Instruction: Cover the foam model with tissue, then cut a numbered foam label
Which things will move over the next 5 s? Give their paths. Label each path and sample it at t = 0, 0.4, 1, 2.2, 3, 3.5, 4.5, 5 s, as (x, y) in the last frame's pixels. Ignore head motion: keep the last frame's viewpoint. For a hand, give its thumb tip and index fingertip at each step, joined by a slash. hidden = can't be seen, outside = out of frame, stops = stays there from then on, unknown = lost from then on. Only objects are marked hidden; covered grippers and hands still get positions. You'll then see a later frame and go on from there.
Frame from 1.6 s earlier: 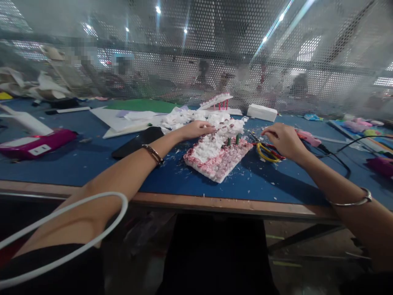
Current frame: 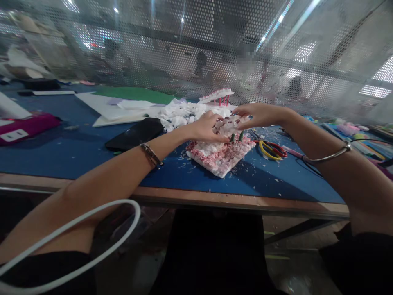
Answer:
pink and white foam model: (222, 148) (222, 149) (221, 148) (230, 143) (230, 151) stops
left hand: (228, 142)/(223, 120) (226, 140)/(221, 120) (204, 100)/(204, 104) (214, 115)/(211, 124) (220, 136)/(224, 135) (221, 133)/(219, 137) (225, 126)/(217, 132) (223, 129)/(215, 134)
right hand: (237, 129)/(229, 117) (238, 132)/(229, 115) (230, 135)/(219, 122) (238, 130)/(242, 123) (239, 140)/(246, 134) (239, 140)/(247, 135) unknown

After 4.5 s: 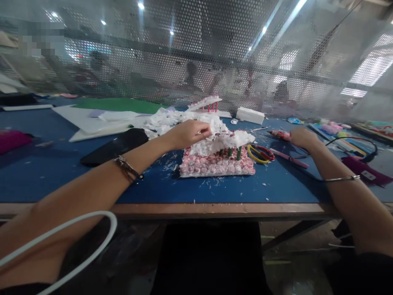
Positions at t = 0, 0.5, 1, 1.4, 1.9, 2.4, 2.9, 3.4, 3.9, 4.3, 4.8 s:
pink hot glue gun: hidden hidden (286, 113) (275, 123) (274, 125) (276, 123) (280, 120) (284, 119) (285, 119) (290, 129) hidden
left hand: (210, 133)/(204, 140) (208, 136)/(201, 141) (208, 139)/(201, 144) (208, 139)/(201, 144) (208, 139)/(201, 144) (209, 139)/(201, 145) (209, 140)/(201, 144) (209, 140)/(200, 145) (208, 140)/(200, 145) (209, 135)/(208, 137) (226, 129)/(233, 110)

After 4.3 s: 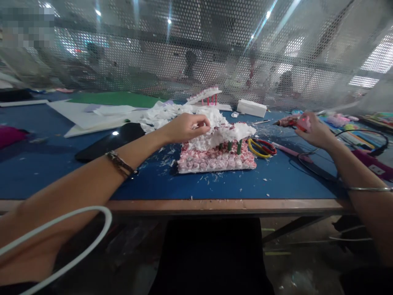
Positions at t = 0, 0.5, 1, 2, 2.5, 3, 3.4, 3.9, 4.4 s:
pink hot glue gun: (295, 122) hidden hidden hidden (310, 137) stops
piece of white tissue: hidden (221, 113) (234, 107) (252, 130) (244, 131) stops
left hand: (209, 129)/(208, 131) (225, 122)/(233, 101) (249, 118)/(232, 126) (226, 116)/(235, 120) (238, 127)/(237, 128) (247, 137)/(234, 130) (243, 138)/(234, 129) stops
right hand: (295, 132)/(302, 114) (267, 113)/(264, 99) (236, 113)/(245, 111) (259, 134)/(262, 134) (252, 137)/(256, 137) (250, 136)/(253, 136) (253, 131)/(254, 132) (246, 136)/(248, 126) (259, 126)/(258, 121)

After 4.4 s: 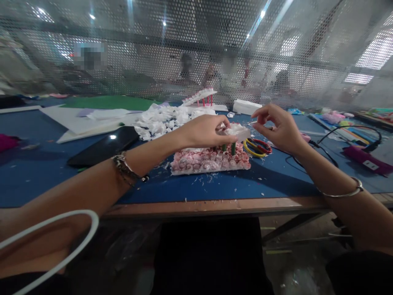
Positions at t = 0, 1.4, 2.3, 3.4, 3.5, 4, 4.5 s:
piece of white tissue: (238, 131) (239, 132) (239, 131) (244, 129) (245, 129) (245, 126) (242, 129)
left hand: (235, 139)/(227, 130) (238, 132)/(227, 136) (239, 134)/(235, 131) (230, 77)/(208, 107) (232, 97)/(200, 116) (231, 112)/(207, 127) (240, 116)/(238, 125)
right hand: (252, 125)/(251, 121) (232, 133)/(232, 133) (242, 131)/(240, 127) (251, 121)/(250, 123) (251, 122)/(250, 123) (250, 123)/(246, 116) (245, 131)/(242, 124)

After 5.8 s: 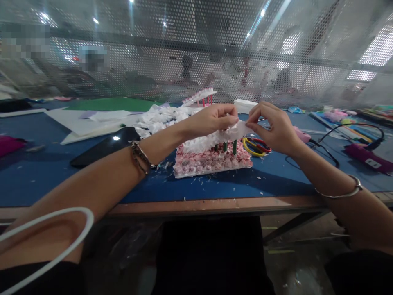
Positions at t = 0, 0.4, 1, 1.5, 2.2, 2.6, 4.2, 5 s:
piece of white tissue: (241, 128) (242, 127) (247, 118) (245, 120) (252, 113) (254, 111) (259, 104) (235, 97)
left hand: (239, 120)/(231, 124) (239, 115)/(233, 119) (250, 103)/(239, 111) (257, 104)/(239, 112) (257, 93)/(247, 96) (261, 91)/(250, 97) (194, 94)/(182, 94) (238, 72)/(224, 88)
right hand: (248, 124)/(254, 127) (249, 123)/(253, 126) (249, 118)/(252, 121) (243, 106)/(251, 111) (254, 100)/(261, 108) (261, 101)/(264, 110) (265, 105)/(263, 107) (235, 87)/(248, 103)

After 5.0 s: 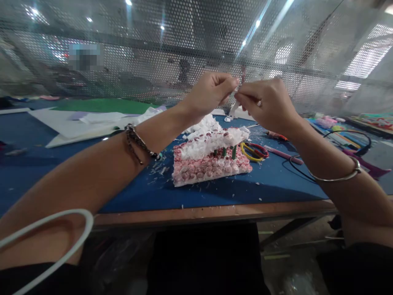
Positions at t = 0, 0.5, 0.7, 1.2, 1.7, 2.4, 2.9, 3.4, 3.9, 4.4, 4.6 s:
piece of white tissue: (235, 105) (266, 106) (257, 129) (253, 130) hidden hidden hidden hidden hidden hidden hidden
left hand: (239, 82)/(225, 96) (229, 103)/(219, 118) (221, 121)/(213, 130) (216, 130)/(209, 139) (216, 135)/(209, 143) (215, 138)/(207, 146) (215, 138)/(208, 147) (216, 137)/(208, 146) stops
right hand: (235, 96)/(247, 111) (265, 105)/(258, 107) (260, 123)/(255, 124) (257, 128)/(251, 120) (261, 147)/(259, 149) (255, 147)/(252, 150) (253, 149)/(251, 151) (257, 136)/(257, 138) (238, 142)/(235, 146) (242, 141)/(237, 139) (239, 141)/(236, 142)

